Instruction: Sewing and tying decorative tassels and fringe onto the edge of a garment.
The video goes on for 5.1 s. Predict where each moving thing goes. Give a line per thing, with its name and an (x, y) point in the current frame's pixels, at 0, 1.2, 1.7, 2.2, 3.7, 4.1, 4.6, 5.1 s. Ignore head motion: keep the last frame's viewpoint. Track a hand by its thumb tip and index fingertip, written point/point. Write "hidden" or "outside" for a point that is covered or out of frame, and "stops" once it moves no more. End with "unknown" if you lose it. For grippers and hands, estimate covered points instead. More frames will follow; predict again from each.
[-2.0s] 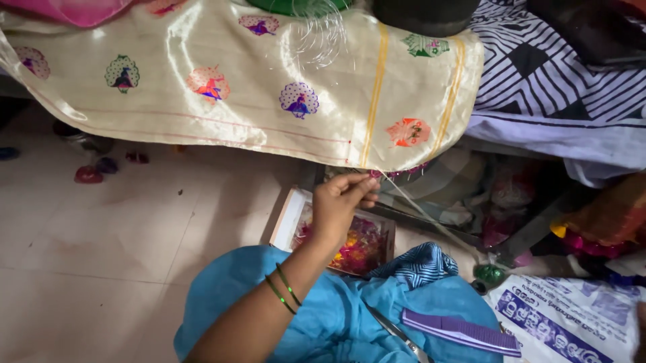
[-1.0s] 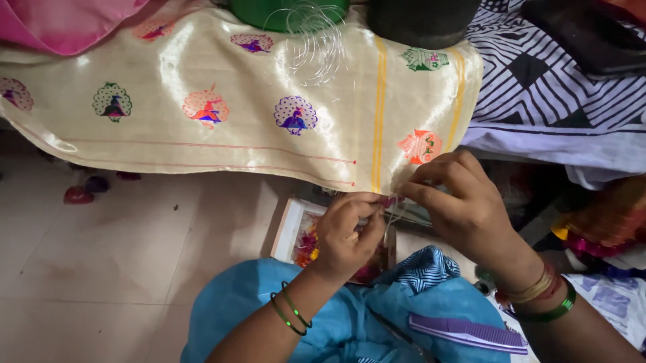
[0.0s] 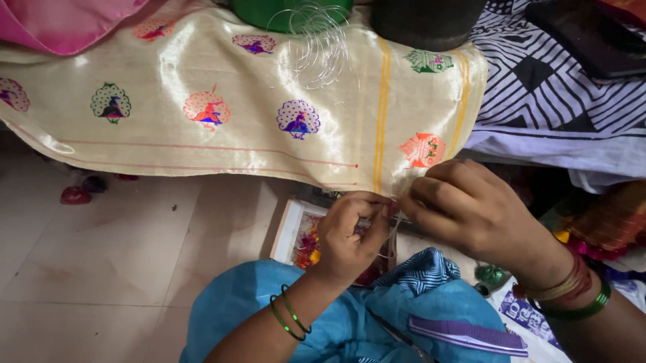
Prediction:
needle with white thread: (395, 224) (387, 232) (404, 241) (411, 279) (384, 242) (383, 247) (402, 270) (396, 273)
left hand: (385, 205)/(378, 209) (378, 204)/(374, 202) (371, 208)/(367, 209) (362, 206)/(364, 210) (376, 215)/(372, 213) (367, 205)/(363, 206) (383, 220)/(379, 213) (374, 218)/(373, 218)
right hand: (425, 219)/(404, 198) (399, 229)/(385, 212) (476, 337)/(475, 330) (505, 350)/(507, 342) (398, 214)/(377, 188) (389, 218)/(367, 199) (400, 224)/(396, 208) (399, 222)/(398, 219)

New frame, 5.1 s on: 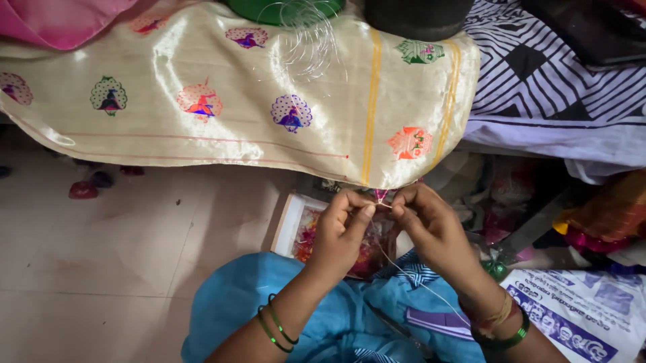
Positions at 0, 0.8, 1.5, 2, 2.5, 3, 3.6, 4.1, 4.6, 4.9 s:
black-handled scissors: (406, 338) (406, 338) (406, 338) (406, 338) (406, 338) (416, 349) outside (439, 263) (449, 298) outside
needle with white thread: (394, 262) (388, 240) (379, 234) (393, 250) (386, 246) (401, 276) (427, 269) (373, 247) (384, 258) (424, 283)
cream silk saree with peacock motifs: (249, 99) (246, 99) (251, 96) (246, 100) (244, 100) (249, 99) (248, 90) (245, 84) (252, 93) (252, 93)
left hand: (372, 208)/(371, 207) (375, 218)/(382, 206) (367, 200)/(363, 195) (378, 209)/(373, 207) (367, 206)/(366, 208) (374, 197)/(371, 194) (374, 187)/(371, 188) (366, 198)/(365, 197) (361, 204)/(359, 203) (398, 251)/(396, 248)
right hand: (397, 212)/(396, 208) (396, 219)/(398, 204) (380, 209)/(376, 190) (389, 215)/(386, 205) (402, 205)/(396, 206) (444, 358)/(443, 347) outside (441, 308)/(451, 292) (473, 340)/(472, 319) (458, 356)/(443, 326)

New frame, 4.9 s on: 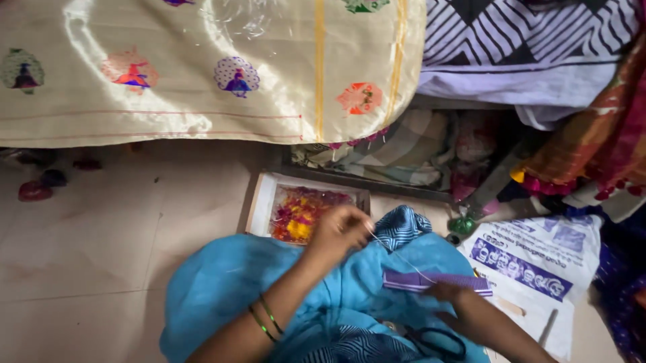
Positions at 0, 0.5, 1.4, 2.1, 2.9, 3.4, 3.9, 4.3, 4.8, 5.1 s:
needle with white thread: (396, 255) (376, 252) (445, 251) (437, 251) (427, 246) (387, 266) (372, 279) stops
small pink bead tassel: hidden hidden hidden hidden hidden (359, 261) (365, 266) (365, 267) (365, 276) (365, 277)
left hand: (368, 226)/(367, 223) (236, 214)/(231, 208) (347, 315)/(350, 315) (332, 328)/(334, 328) (335, 310)/(338, 306) (352, 269)/(356, 261) (354, 266)/(360, 252) (355, 268)/(358, 255) (351, 271)/(360, 258) (353, 272)/(362, 262)
right hand: (433, 322)/(418, 295) (439, 275)/(433, 273) (486, 261)/(484, 255) (456, 260)/(455, 254) (428, 258)/(427, 250) (395, 278)/(393, 268) (386, 299)/(381, 286) (384, 298)/(378, 287) (378, 294)/(376, 281) (376, 295)/(375, 280)

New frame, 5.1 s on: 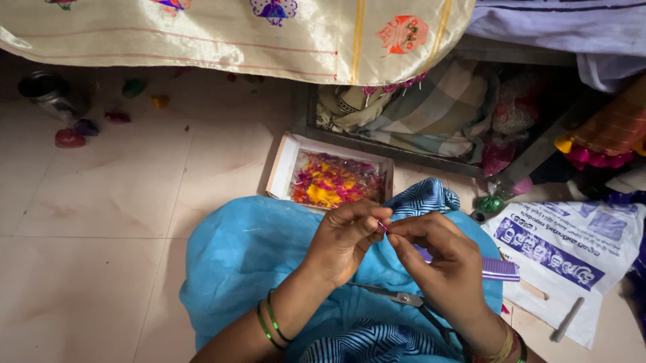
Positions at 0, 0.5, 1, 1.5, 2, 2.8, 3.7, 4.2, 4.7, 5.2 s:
needle with white thread: (385, 227) (390, 197) (363, 123) (362, 129) (364, 131) (360, 133) (362, 195) (358, 180) (365, 115) (370, 134)
cream silk saree with peacock motifs: (234, 27) (234, 27) outside outside outside outside (232, 6) (235, 11) outside outside
small pink bead tassel: (383, 226) hidden hidden hidden hidden hidden hidden hidden (355, 127) (354, 125)
left hand: (371, 221)/(381, 212) (377, 199)/(382, 206) (363, 105)/(361, 118) (362, 108)/(360, 123) (362, 110)/(361, 127) (353, 109)/(353, 127) (354, 117)/(360, 118) (349, 124)/(352, 122) (347, 134)/(344, 133) (347, 134)/(343, 133)
right hand: (393, 243)/(393, 228) (401, 195)/(400, 187) (404, 121)/(402, 115) (368, 115)/(365, 110) (373, 117)/(373, 109) (359, 170)/(357, 164) (375, 303)/(352, 296) (354, 263)/(343, 261) (386, 127)/(372, 112) (384, 120)/(370, 106)

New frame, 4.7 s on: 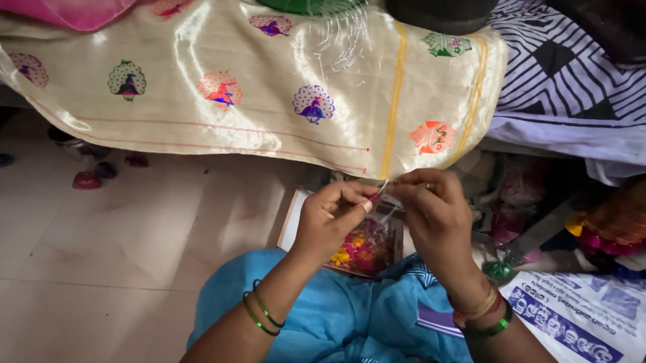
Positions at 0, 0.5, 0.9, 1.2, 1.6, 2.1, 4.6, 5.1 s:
needle with white thread: (385, 190) (390, 210) (388, 213) (380, 216) (379, 196) (379, 190) (393, 222) (393, 222)
left hand: (366, 205)/(363, 204) (366, 206)/(362, 205) (368, 206)/(366, 204) (369, 206)/(369, 201) (367, 209)/(366, 205) (367, 210)/(369, 207) (346, 347)/(354, 340) (331, 347)/(333, 345)
right hand: (406, 203)/(393, 190) (404, 198)/(392, 186) (399, 204)/(387, 191) (387, 204)/(388, 191) (384, 226)/(374, 212) (392, 221)/(376, 205) (571, 304)/(565, 304) unknown

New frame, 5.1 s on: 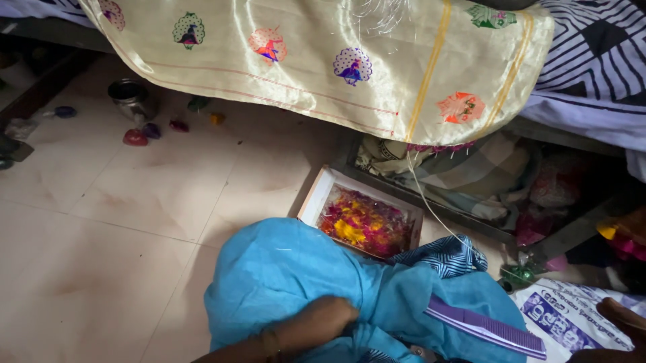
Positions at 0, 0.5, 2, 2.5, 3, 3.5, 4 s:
needle with white thread: (426, 202) (426, 202) (426, 202) (426, 202) (426, 202) (393, 219) (390, 224)
left hand: (345, 326)/(347, 325) (359, 330)/(356, 327) (353, 332)/(351, 332) (352, 331)/(351, 330) (362, 320)/(367, 316) (380, 260)/(383, 250) (383, 266)/(384, 255)

